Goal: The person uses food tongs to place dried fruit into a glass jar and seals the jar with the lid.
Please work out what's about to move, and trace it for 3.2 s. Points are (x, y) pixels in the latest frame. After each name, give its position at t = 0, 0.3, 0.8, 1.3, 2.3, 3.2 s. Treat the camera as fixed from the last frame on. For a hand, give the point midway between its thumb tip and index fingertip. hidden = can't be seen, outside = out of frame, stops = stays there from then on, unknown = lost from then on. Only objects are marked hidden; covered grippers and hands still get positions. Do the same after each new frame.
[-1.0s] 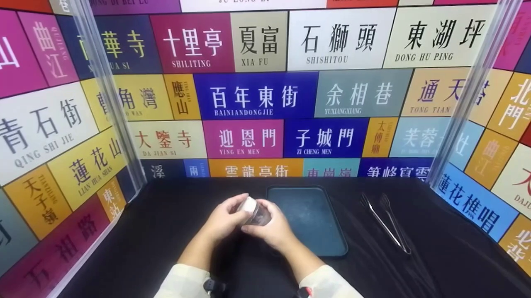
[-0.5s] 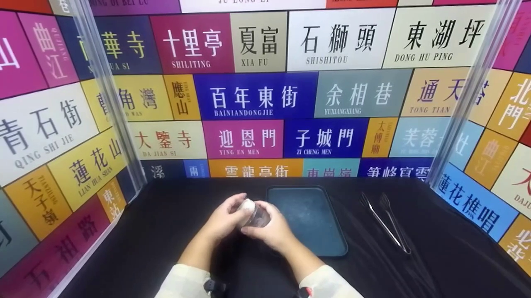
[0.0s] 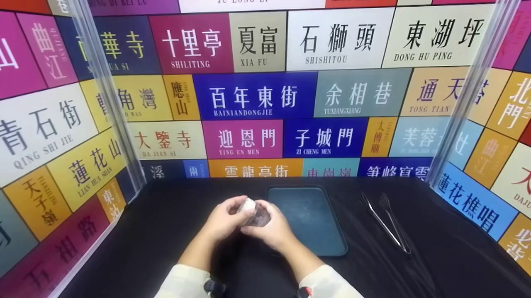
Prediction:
glass jar: (259, 216) (258, 216) (258, 217) (258, 217) (255, 216) (249, 223)
right hand: (253, 211) (252, 212) (253, 212) (252, 213) (263, 199) (264, 206)

